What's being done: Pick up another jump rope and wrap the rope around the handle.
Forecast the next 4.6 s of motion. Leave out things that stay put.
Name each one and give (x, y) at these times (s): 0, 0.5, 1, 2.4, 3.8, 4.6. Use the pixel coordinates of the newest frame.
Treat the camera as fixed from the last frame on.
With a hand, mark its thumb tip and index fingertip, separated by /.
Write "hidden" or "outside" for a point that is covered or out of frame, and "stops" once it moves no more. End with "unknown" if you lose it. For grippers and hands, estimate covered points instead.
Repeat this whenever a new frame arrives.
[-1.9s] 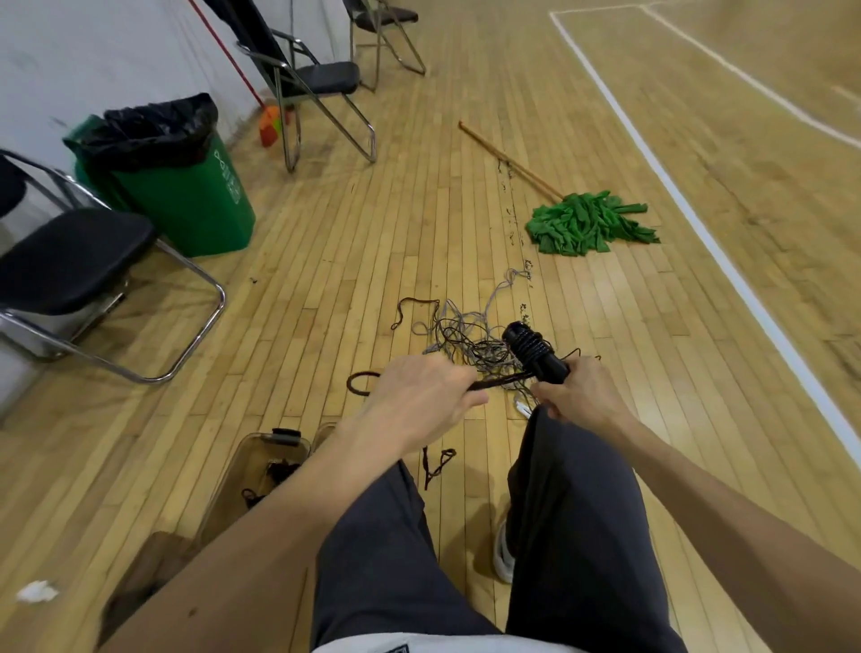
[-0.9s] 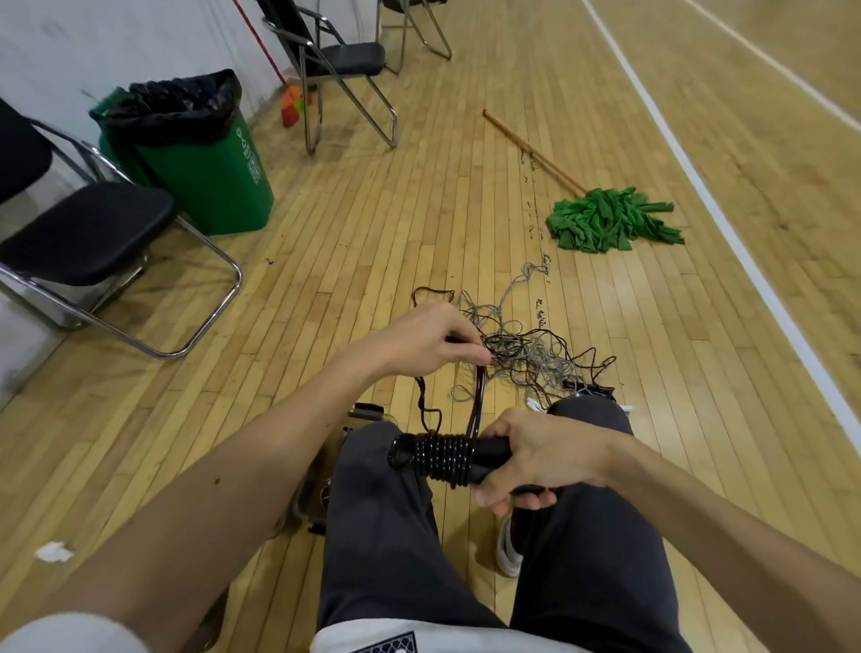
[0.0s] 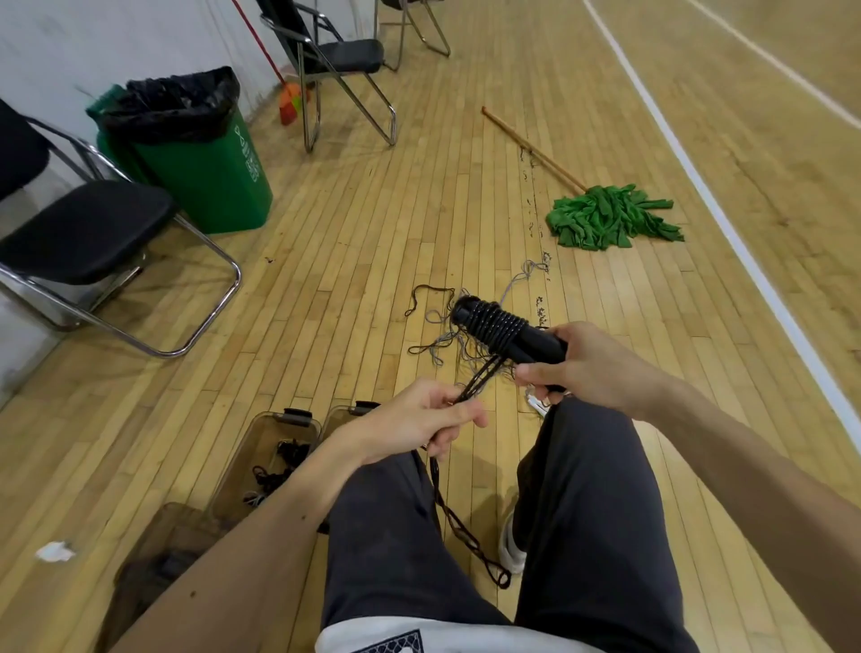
black jump rope with speckled cord: (506, 334) (535, 328) (538, 324) (467, 383) (529, 349) (486, 451)
left hand: (482, 400)/(486, 425) (507, 418)/(485, 449) (498, 387)/(514, 385) (462, 374)/(442, 372) (503, 382)/(478, 387) (535, 372)/(507, 349)
right hand: (512, 374)/(519, 367) (538, 357)/(546, 355) (541, 355)/(552, 351) (493, 430)/(493, 418) (527, 376)/(545, 382) (511, 481)/(533, 479)

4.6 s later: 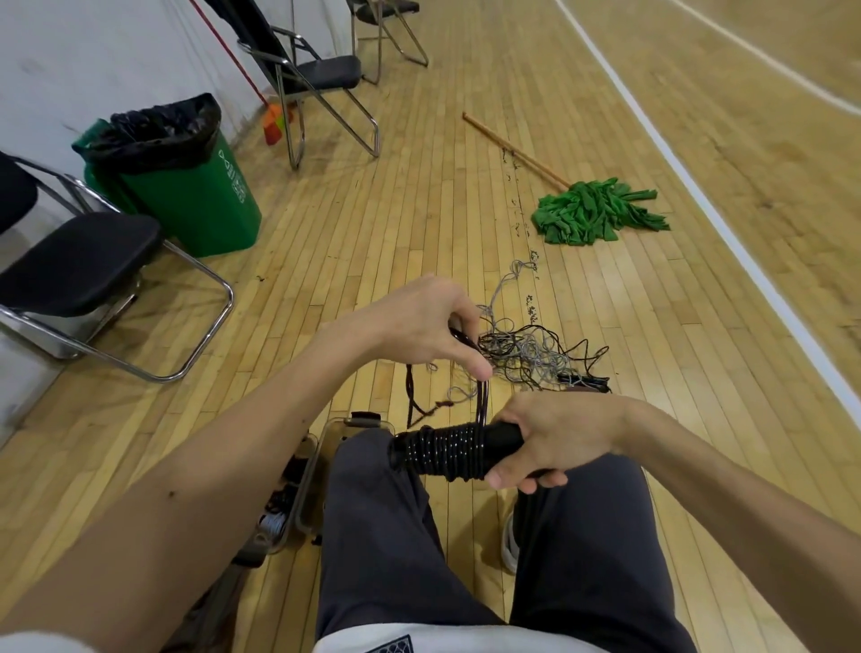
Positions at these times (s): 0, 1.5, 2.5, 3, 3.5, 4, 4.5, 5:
black jump rope with speckled cord: (457, 451) (536, 325) (463, 478) (458, 401) (523, 345) (507, 332) (441, 437) (434, 507)
left hand: (499, 370)/(474, 349) (459, 413)/(422, 440) (497, 376)/(445, 348) (459, 375)/(454, 365) (474, 375)/(457, 405) (477, 376)/(462, 366) (469, 408)/(437, 385) (504, 377)/(476, 392)
right hand: (482, 478)/(506, 475) (538, 353)/(553, 365) (513, 506)/(509, 483) (436, 470)/(463, 466) (488, 398)/(512, 389) (501, 377)/(508, 375) (471, 454)/(479, 446) (467, 531)/(485, 525)

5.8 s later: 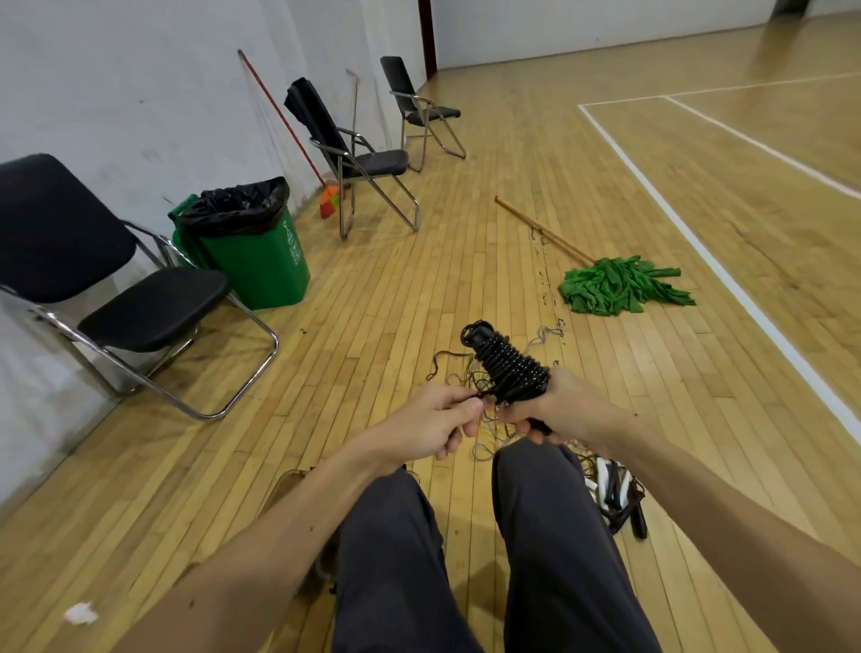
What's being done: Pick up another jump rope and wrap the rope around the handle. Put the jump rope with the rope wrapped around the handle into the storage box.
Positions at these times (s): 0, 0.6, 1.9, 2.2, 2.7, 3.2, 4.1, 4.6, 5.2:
black jump rope with speckled cord: (509, 369) (348, 401) (305, 520) stops
black-handled jump rope with brown cord: hidden hidden hidden hidden hidden (577, 473) (584, 484) (598, 347) (523, 306)
left hand: (479, 404)/(491, 414) (342, 440)/(352, 427) (296, 515)/(296, 524) (287, 512)/(289, 522) (392, 427)/(391, 424) (549, 469)/(546, 471) (587, 471)/(587, 479) (593, 305)/(585, 318) (509, 187)/(472, 252)
right hand: (497, 417)/(508, 418) (327, 433)/(377, 405) (297, 509)/(312, 511) (286, 506)/(310, 504) (399, 439)/(411, 441) (595, 486)/(593, 492) (565, 490)/(571, 488) (578, 359)/(597, 361) (471, 307)/(495, 323)

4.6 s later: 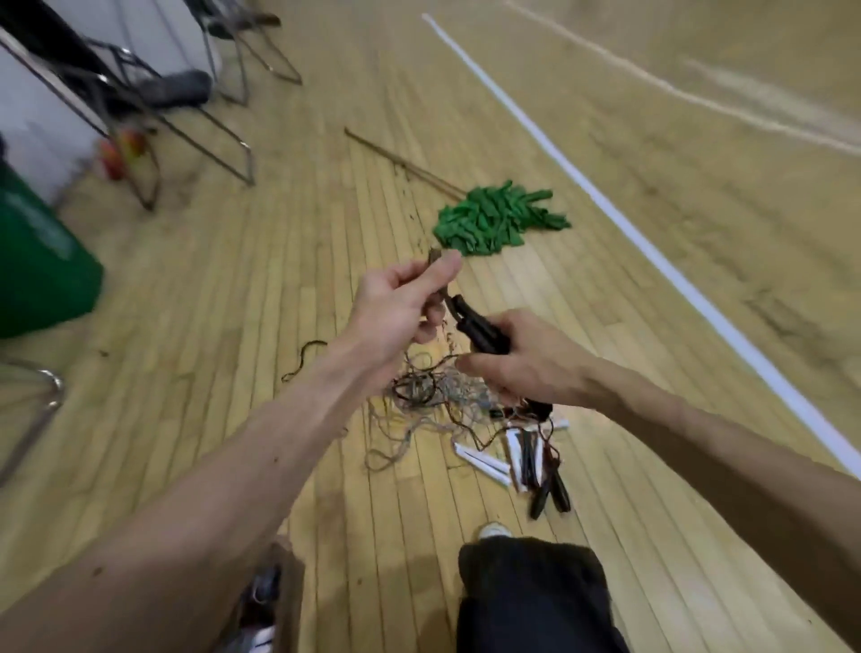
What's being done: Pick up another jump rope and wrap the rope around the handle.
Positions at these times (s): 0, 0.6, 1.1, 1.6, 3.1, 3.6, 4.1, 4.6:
black-handled jump rope with brown cord: (484, 337) hidden hidden hidden (386, 566) outside outside (406, 559)

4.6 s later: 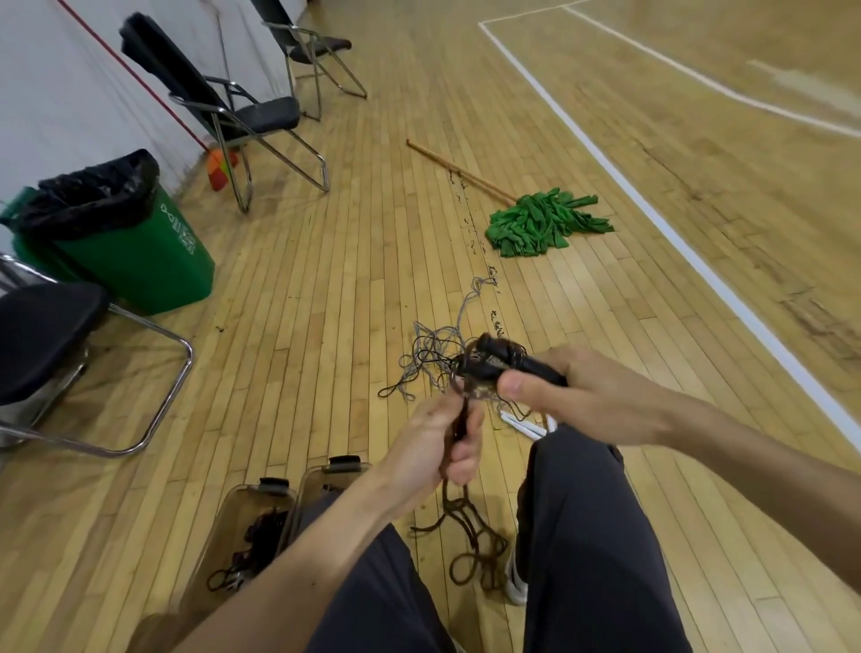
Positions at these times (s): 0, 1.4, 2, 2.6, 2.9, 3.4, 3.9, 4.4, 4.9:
black-handled jump rope with brown cord: (506, 362) (455, 508) (475, 367) (506, 370) (497, 392) (446, 481) (432, 530) (428, 492) (466, 393)
left hand: (470, 382)/(479, 437) (475, 415)/(449, 431) (471, 373)/(461, 417) (483, 432)/(475, 457) (472, 431)/(459, 433) (462, 448)/(452, 450) (466, 476)/(459, 475) (459, 441)/(451, 458) (458, 392)/(459, 426)
right hand: (495, 384)/(545, 410) (451, 516)/(498, 508) (474, 380)/(469, 428) (505, 371)/(525, 413) (493, 384)/(518, 430) (448, 461)/(482, 510) (441, 559)/(468, 565) (423, 534)/(465, 543) (449, 433)/(478, 448)

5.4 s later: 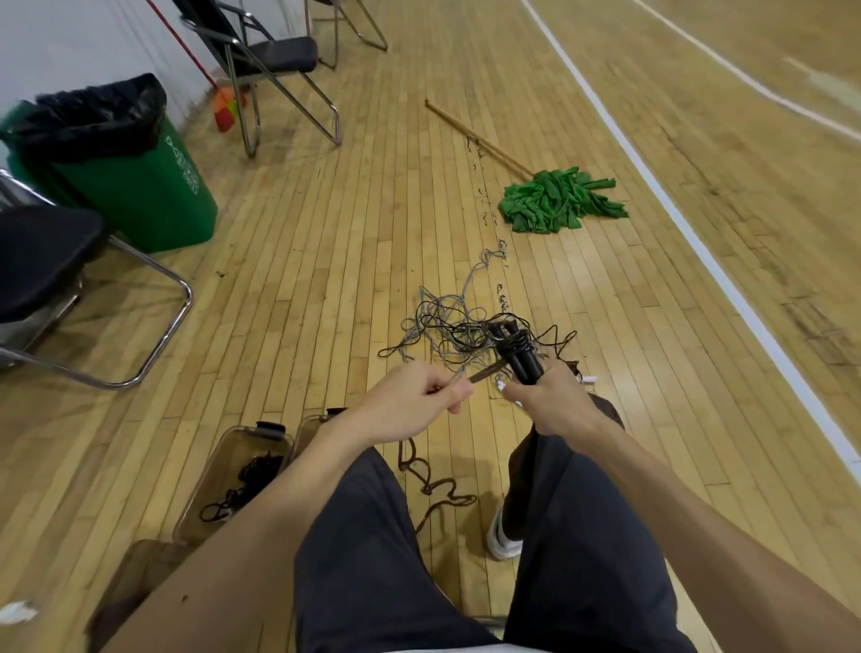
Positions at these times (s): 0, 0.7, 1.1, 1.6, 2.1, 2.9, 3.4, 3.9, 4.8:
black-handled jump rope with brown cord: (517, 351) (483, 421) (454, 461) (435, 481) (489, 365) (519, 345) (533, 350) (508, 410) (474, 433)
left hand: (472, 378)/(457, 413) (476, 399)/(467, 395) (493, 400)/(479, 404) (479, 418)/(474, 418) (476, 374)/(461, 403) (480, 398)/(479, 415) (483, 400)/(469, 410) (494, 382)/(486, 374) (509, 401)/(504, 410)
right hand: (504, 392)/(524, 386) (483, 466)/(495, 457) (460, 500)/(486, 496) (437, 519)/(482, 518) (463, 403)/(493, 423) (503, 376)/(517, 384) (525, 370)/(529, 384) (511, 439)/(518, 439) (497, 488)/(495, 500)

